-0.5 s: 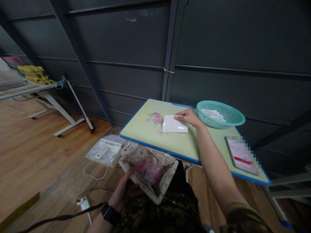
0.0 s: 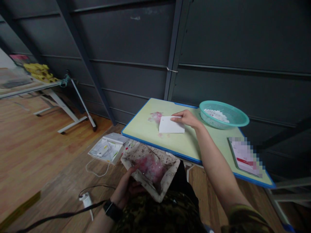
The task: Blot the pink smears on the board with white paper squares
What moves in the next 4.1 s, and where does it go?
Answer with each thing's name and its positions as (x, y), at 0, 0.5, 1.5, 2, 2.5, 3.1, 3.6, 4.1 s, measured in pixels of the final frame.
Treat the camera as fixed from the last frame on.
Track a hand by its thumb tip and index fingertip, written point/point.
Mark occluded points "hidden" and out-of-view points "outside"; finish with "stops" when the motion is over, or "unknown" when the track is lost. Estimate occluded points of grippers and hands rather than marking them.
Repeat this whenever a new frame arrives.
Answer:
white square scraper card: (172, 126) (172, 136) (168, 134) (160, 143) (183, 133) (165, 140) (169, 126) (169, 126)
right hand: (172, 119)/(171, 118) (178, 134)/(176, 131) (173, 133)/(170, 131) (166, 143)/(161, 140) (188, 132)/(186, 129) (172, 143)/(167, 138) (174, 129)/(172, 126) (176, 126)/(174, 124)

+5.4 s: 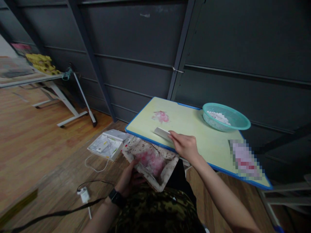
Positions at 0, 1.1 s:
white square scraper card: (164, 135) (163, 126)
right hand: (173, 138)/(169, 134) (168, 128)/(165, 125)

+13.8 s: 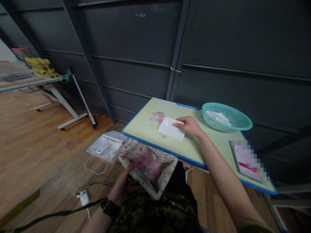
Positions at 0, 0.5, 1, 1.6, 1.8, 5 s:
white square scraper card: (171, 129) (163, 138) (172, 123) (163, 132) (157, 139) (173, 124)
right hand: (174, 124)/(173, 124) (167, 133)/(166, 133) (177, 118)/(175, 118) (166, 126)/(164, 126) (162, 132)/(159, 131) (175, 117)/(173, 118)

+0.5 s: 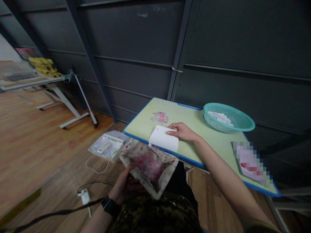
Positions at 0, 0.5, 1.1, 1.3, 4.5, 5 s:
white square scraper card: (164, 138) (173, 124) (164, 132) (159, 139) (175, 124) (164, 126)
right hand: (168, 134)/(167, 133) (178, 118)/(177, 119) (167, 126)/(166, 126) (163, 132)/(161, 131) (176, 117)/(174, 118) (167, 120)/(165, 118)

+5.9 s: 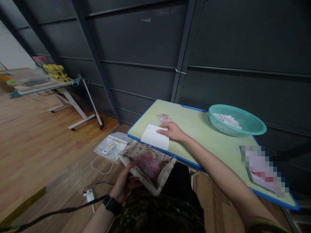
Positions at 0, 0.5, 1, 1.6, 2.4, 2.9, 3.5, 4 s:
white square scraper card: (155, 137) (174, 122) (180, 125) (176, 125) (171, 122) (174, 124) (180, 126) (182, 133)
right hand: (158, 132)/(157, 132) (177, 115)/(176, 115) (182, 117)/(181, 118) (179, 118)/(177, 119) (173, 118)/(172, 117) (177, 118)/(176, 118) (181, 122)/(179, 122) (181, 129)/(183, 127)

